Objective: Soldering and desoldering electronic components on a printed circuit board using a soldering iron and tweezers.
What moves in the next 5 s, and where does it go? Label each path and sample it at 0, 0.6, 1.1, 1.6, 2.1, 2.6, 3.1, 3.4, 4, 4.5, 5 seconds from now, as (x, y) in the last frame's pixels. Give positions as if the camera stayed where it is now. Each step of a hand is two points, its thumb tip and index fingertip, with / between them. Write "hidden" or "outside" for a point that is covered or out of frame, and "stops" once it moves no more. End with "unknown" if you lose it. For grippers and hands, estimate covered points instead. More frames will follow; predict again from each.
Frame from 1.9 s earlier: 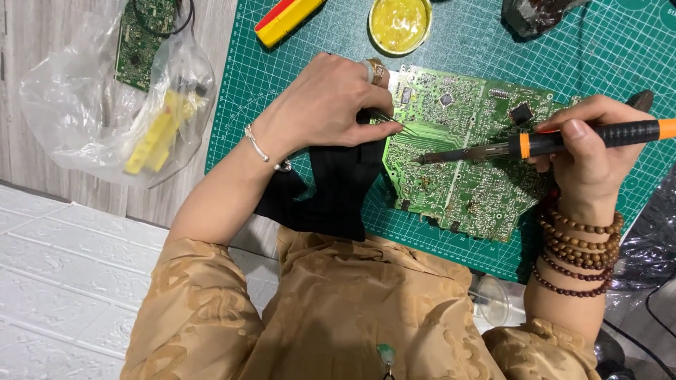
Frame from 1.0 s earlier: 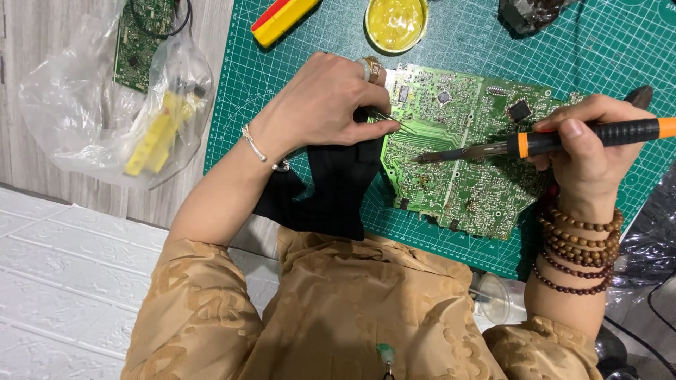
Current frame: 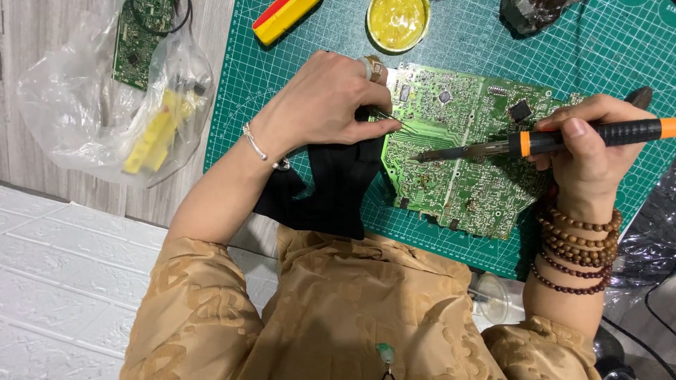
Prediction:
black and orange soldering iron: (525, 144) (620, 119) (663, 71) (650, 63) (653, 59) (646, 59) (670, 86) (555, 135) (540, 142) (536, 148) (533, 147)
metal tweezers: (383, 115) (392, 93) (392, 74) (393, 78) (394, 78) (393, 79) (388, 84) (394, 94) (399, 98) stops
left hand: (394, 122)/(377, 112) (398, 100)/(386, 88) (391, 83)/(389, 66) (391, 85)/(389, 72) (393, 84)/(393, 71) (392, 87)/(393, 73) (394, 92)/(391, 79) (393, 99)/(393, 89) stops
right hand: (569, 120)/(560, 126) outside/(651, 113) outside outside outside outside outside (603, 115)/(580, 115) (586, 120)/(574, 124) (576, 126)/(569, 129) (572, 125)/(567, 126)

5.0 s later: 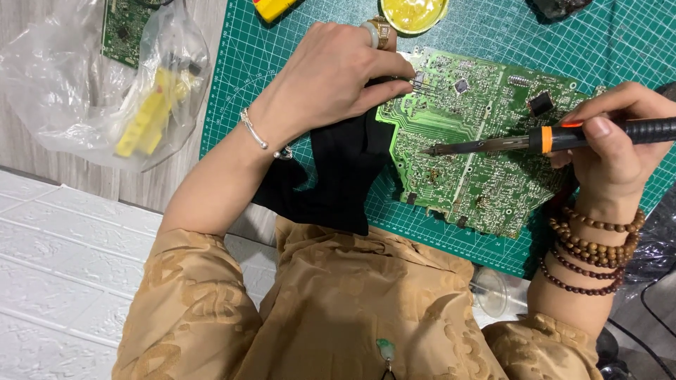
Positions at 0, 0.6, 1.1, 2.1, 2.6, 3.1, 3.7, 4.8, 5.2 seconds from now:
black and orange soldering iron: (546, 139) (545, 141) (544, 138) (589, 115) (595, 114) (632, 110) outside (643, 63) (630, 66)
metal tweezers: (410, 83) (409, 84) (408, 81) (410, 36) (449, 20) stops
small white spool of solder wire: outside outside outside outside outside outside (540, 125) (522, 113) (513, 123)
left hand: (405, 85)/(402, 71) (404, 85)/(403, 71) (403, 84)/(402, 72) (416, 31)/(419, 19) outside outside (499, 116)/(537, 93) (525, 114)/(530, 103) (522, 124)/(523, 123)
right hand: (590, 117)/(583, 118) (590, 118)/(580, 118) (588, 113)/(579, 118) (646, 92)/(627, 98) (654, 91)/(634, 100) outside/(674, 96) outside (548, 122)/(606, 96) (538, 121)/(594, 99)

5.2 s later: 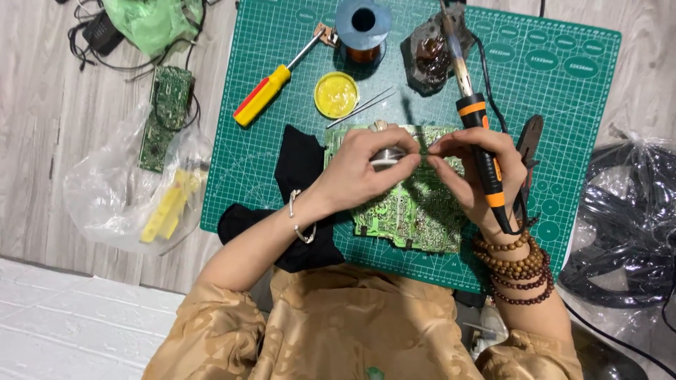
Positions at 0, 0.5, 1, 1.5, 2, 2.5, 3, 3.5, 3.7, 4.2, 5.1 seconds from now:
black and orange soldering iron: (472, 109) (471, 104) (545, 130) (492, 167) (483, 179) (481, 180) (478, 180) (477, 181) (476, 180) stops
small white spool of solder wire: (387, 157) (374, 157) (319, 187) (324, 194) (323, 194) (324, 193) (325, 194) (327, 195) stops
left hand: (413, 159)/(418, 159) (404, 160)/(412, 152) (339, 192)/(339, 187) (342, 192)/(340, 189) (345, 192)/(341, 190) (346, 193)/(342, 189) (347, 193)/(343, 189) (348, 192)/(346, 188) stops
right hand: (435, 156)/(458, 133) (433, 157)/(465, 131) (589, 139)/(554, 111) (530, 150)/(514, 156) (515, 157)/(503, 165) (514, 159)/(503, 165) (507, 159)/(500, 166) (508, 158)/(501, 164) (508, 156)/(501, 162) (506, 157)/(498, 162) (503, 158)/(496, 166)

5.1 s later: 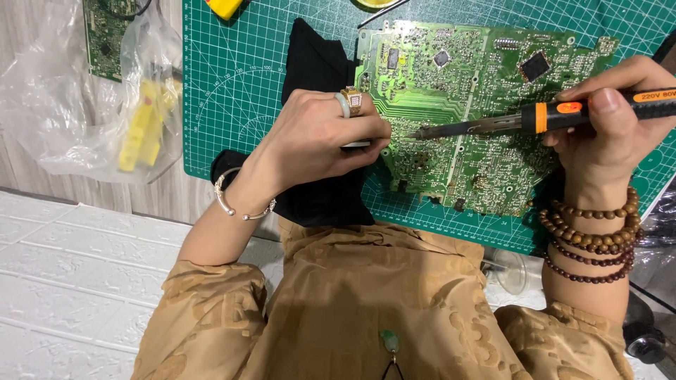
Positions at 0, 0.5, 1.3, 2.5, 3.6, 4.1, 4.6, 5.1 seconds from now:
right hand: (606, 92)/(582, 99) (620, 86)/(594, 96) (619, 84)/(595, 95) (604, 87)/(582, 96) stops

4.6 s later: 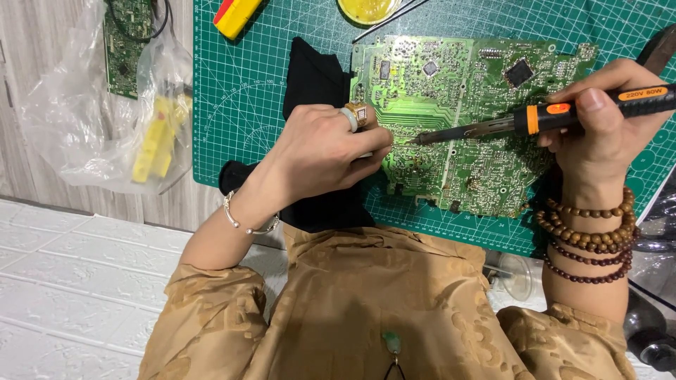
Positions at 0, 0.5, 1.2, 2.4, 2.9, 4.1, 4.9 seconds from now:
black and orange soldering iron: (532, 119) (532, 120) (530, 120) (531, 120) (560, 112) outside outside
small white spool of solder wire: (361, 156) (363, 157) (367, 156) (375, 156) (349, 150) (315, 150) (307, 160)
left hand: (378, 147)/(374, 143) (377, 148)/(374, 143) (380, 146)/(374, 144) (385, 142)/(376, 140) (370, 133)/(369, 134) (341, 124)/(343, 118) (342, 122)/(342, 113)
right hand: (587, 90)/(573, 98) (589, 91)/(574, 99) (586, 93)/(570, 100) (582, 92)/(568, 100) (624, 84)/(603, 94) outside outside

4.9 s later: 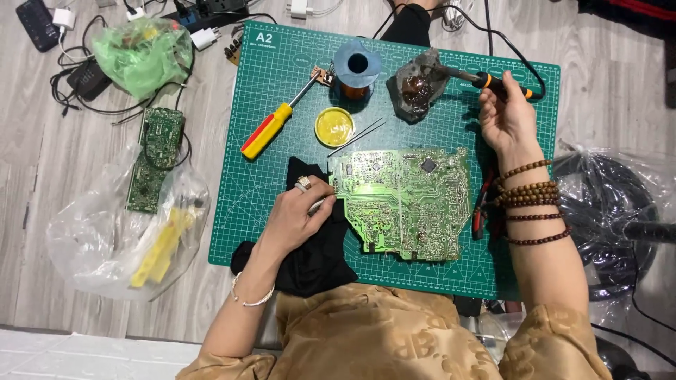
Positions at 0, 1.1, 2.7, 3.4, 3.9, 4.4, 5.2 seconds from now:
small white spool of solder wire: (316, 205) (317, 208) hidden (304, 173) stops
blue spool of copper wire: (357, 72) (357, 72) (357, 72) (357, 72) (361, 78) (421, 139) (386, 283)
left hand: (332, 200)/(331, 195) (327, 196)/(326, 199) (288, 158)/(289, 137) (343, 129)/(351, 67) (355, 94)/(355, 55) (380, 153)/(388, 102) (348, 281)/(360, 258)
right hand: (511, 72)/(497, 82) (499, 71)/(480, 84) (487, 341)/(525, 366) (456, 261)/(446, 250) (460, 246)/(451, 234) (476, 194)/(465, 180) (412, 226)/(404, 236)

